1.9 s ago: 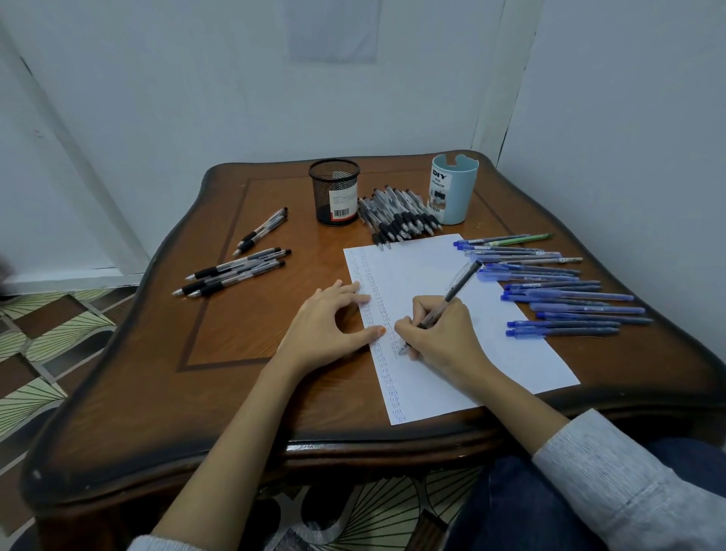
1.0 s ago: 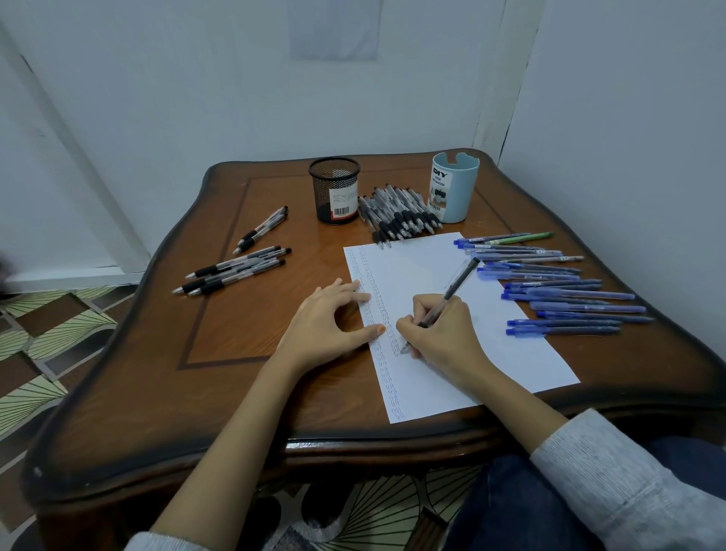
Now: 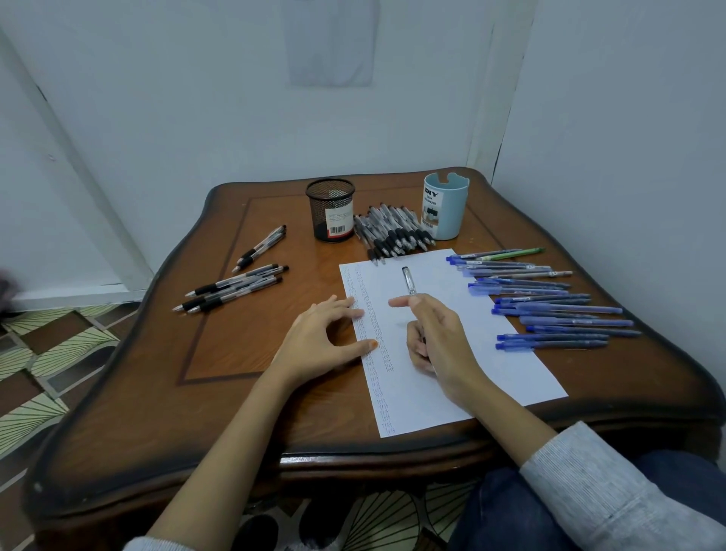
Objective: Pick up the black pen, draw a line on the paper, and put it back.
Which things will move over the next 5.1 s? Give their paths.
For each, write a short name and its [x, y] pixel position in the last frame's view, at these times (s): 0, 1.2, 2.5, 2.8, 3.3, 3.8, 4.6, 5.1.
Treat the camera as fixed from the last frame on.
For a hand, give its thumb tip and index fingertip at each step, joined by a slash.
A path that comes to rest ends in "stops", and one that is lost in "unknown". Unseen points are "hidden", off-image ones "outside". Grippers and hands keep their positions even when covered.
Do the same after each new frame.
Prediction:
black pen with clear barrel: [415, 304] [407, 226] hidden hidden hidden hidden hidden hidden
black pen with clear barrel: [233, 279] [233, 279] [275, 250] [342, 221] [397, 235] [424, 291] [430, 325] [427, 327]
right hand: [410, 295]/[389, 303] [410, 217]/[412, 216] [306, 233]/[302, 233] [351, 186]/[337, 184] [388, 180]/[367, 193] [382, 281]/[379, 312] [402, 333]/[416, 350] [397, 335]/[413, 352]

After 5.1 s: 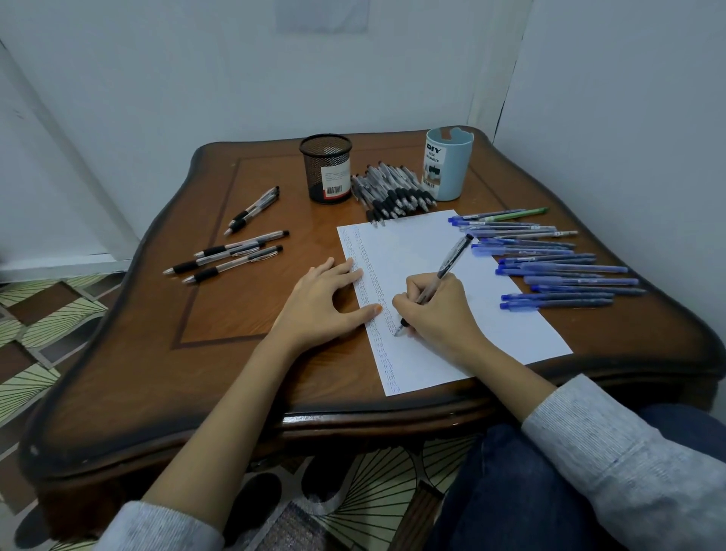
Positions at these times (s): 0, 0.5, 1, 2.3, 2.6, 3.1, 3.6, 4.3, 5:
black pen with clear barrel: [433, 285] [436, 283] [436, 283] [429, 231] [412, 176] [406, 179] hidden hidden hidden
black pen with clear barrel: [243, 244] [243, 244] [243, 244] [243, 244] [243, 244] [243, 244] [243, 244] [302, 201] [429, 219]
left hand: [381, 305]/[362, 264] [381, 306]/[363, 264] [380, 304]/[361, 264] [361, 285]/[358, 262] stops
right hand: [400, 296]/[418, 312] [402, 295]/[419, 310] [405, 292]/[420, 309] [420, 246]/[417, 223] [414, 191]/[419, 182] [409, 179]/[408, 185] [295, 225]/[289, 220] [326, 165]/[321, 167] [417, 157]/[400, 150]

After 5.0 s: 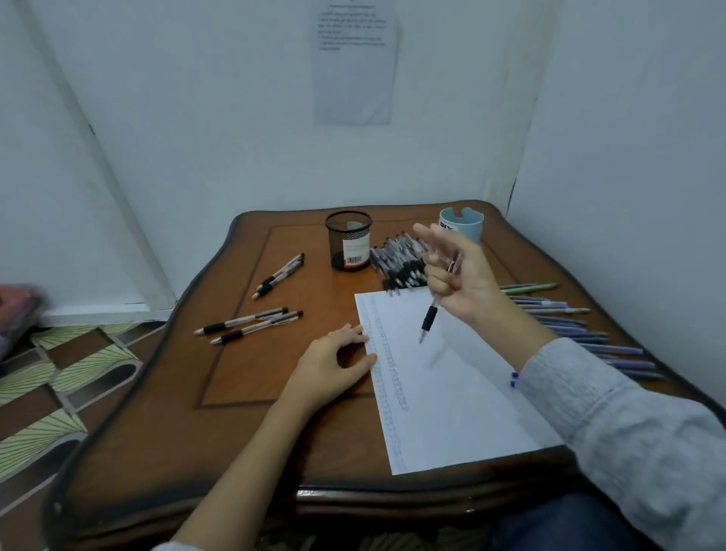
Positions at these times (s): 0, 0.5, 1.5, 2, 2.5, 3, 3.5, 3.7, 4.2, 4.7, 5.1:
black pen with clear barrel: [439, 298] [447, 344] [452, 360] [442, 367] [451, 366] [447, 367] [446, 367] [446, 365] [445, 365] [446, 360] [437, 349]
left hand: [375, 356]/[371, 332] [375, 359]/[373, 335] [390, 374]/[381, 335] [392, 375]/[380, 335] [393, 375]/[381, 335] [393, 375]/[381, 335] [392, 376]/[380, 337] [393, 376]/[380, 336] [371, 352]/[376, 338] stops
right hand: [428, 242]/[413, 234] [418, 327]/[418, 347] [418, 367]/[436, 387] [411, 374]/[429, 389] [417, 373]/[433, 388] [414, 376]/[431, 389] [415, 375]/[431, 389] [414, 374]/[432, 389] [439, 331]/[413, 340] [450, 325]/[427, 322] [434, 329]/[429, 320]

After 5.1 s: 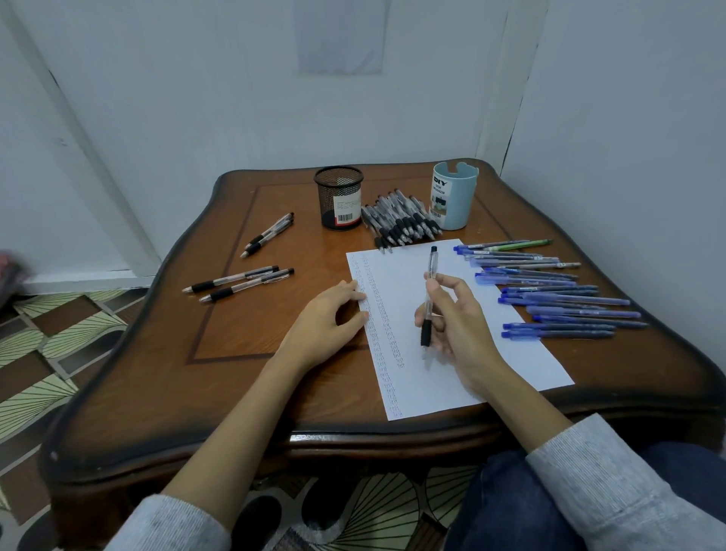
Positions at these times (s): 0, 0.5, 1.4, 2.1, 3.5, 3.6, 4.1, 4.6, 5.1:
black pen with clear barrel: [430, 299] [418, 216] hidden hidden hidden hidden hidden hidden hidden
black pen with clear barrel: [247, 285] [247, 285] [247, 285] [261, 269] [425, 278] [441, 288] [442, 320] stops
left hand: [366, 310]/[367, 293] [371, 313]/[366, 286] [378, 317]/[367, 284] [375, 316]/[364, 287] [386, 336]/[377, 301] [387, 338]/[377, 300] [388, 339]/[379, 300] [383, 331]/[376, 301] [383, 330]/[377, 301]
right hand: [426, 281]/[421, 273] [418, 225]/[421, 216] [353, 223]/[348, 221] [297, 256]/[294, 254] [403, 257]/[386, 295] [395, 283]/[398, 307] [402, 315]/[428, 340] [412, 328]/[427, 343] [412, 328]/[429, 342]

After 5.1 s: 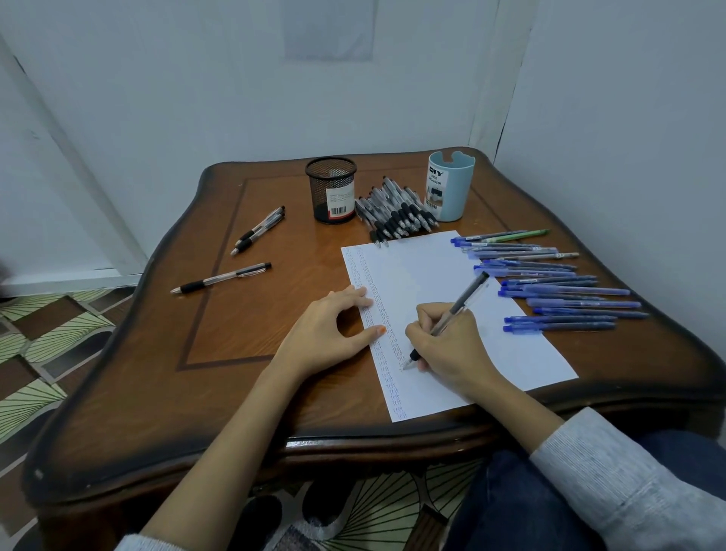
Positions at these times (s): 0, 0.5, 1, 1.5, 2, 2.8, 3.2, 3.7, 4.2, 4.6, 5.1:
black pen with clear barrel: [446, 320] [453, 320] [451, 319] [442, 314] [440, 310] [417, 199] [399, 196] hidden hidden hidden hidden
black pen with clear barrel: [259, 234] [259, 234] [259, 234] [259, 234] [259, 234] [259, 234] [259, 234] [259, 234] [259, 234] [258, 235] [281, 212]
left hand: [383, 328]/[375, 298] [383, 328]/[373, 298] [381, 327]/[374, 299] [361, 310]/[367, 296] [368, 316]/[367, 297] [373, 315]/[364, 284] stops
right hand: [412, 325]/[430, 340] [415, 325]/[435, 340] [417, 320]/[437, 336] [435, 280]/[411, 290] [430, 286]/[411, 287] [424, 216]/[428, 210] [400, 200]/[399, 196] [381, 199]/[376, 194] [292, 223]/[283, 217] [274, 225]/[268, 225] [284, 206]/[280, 203]

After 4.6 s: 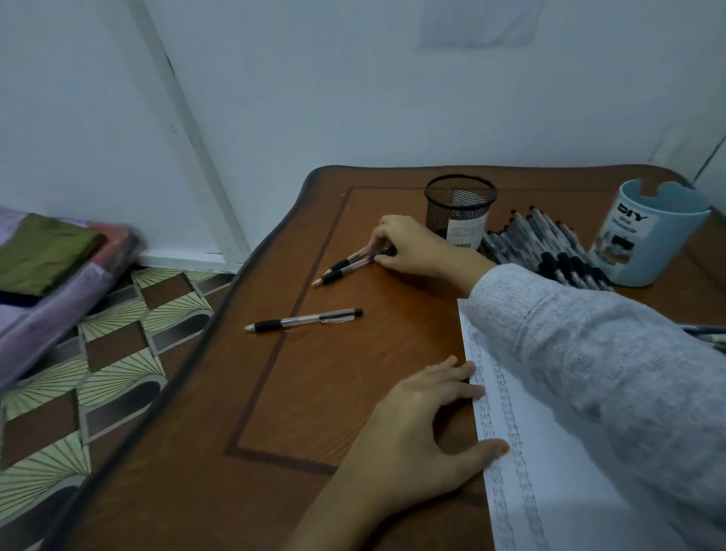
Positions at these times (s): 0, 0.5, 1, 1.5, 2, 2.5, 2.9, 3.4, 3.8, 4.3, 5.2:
black pen with clear barrel: [353, 266] [388, 253] [579, 308] [651, 419] outside [676, 547] [669, 547] [667, 544] [675, 541] [688, 550] [605, 384]
left hand: [510, 446]/[493, 376] [510, 447]/[492, 379] [508, 450]/[490, 388] [507, 451]/[491, 391] [510, 450]/[492, 390] [509, 449]/[494, 389] [511, 450]/[492, 388] [511, 452]/[493, 390] [511, 450]/[493, 389] [512, 451]/[493, 390] [519, 452]/[495, 383]
right hand: [374, 255]/[367, 253] [393, 241]/[388, 237] [557, 193]/[563, 232] [626, 330]/[528, 381] [561, 463]/[582, 510] [573, 501]/outside [567, 499]/outside [567, 498]/outside [568, 495]/outside [631, 448]/[610, 479] [574, 405]/[573, 352]

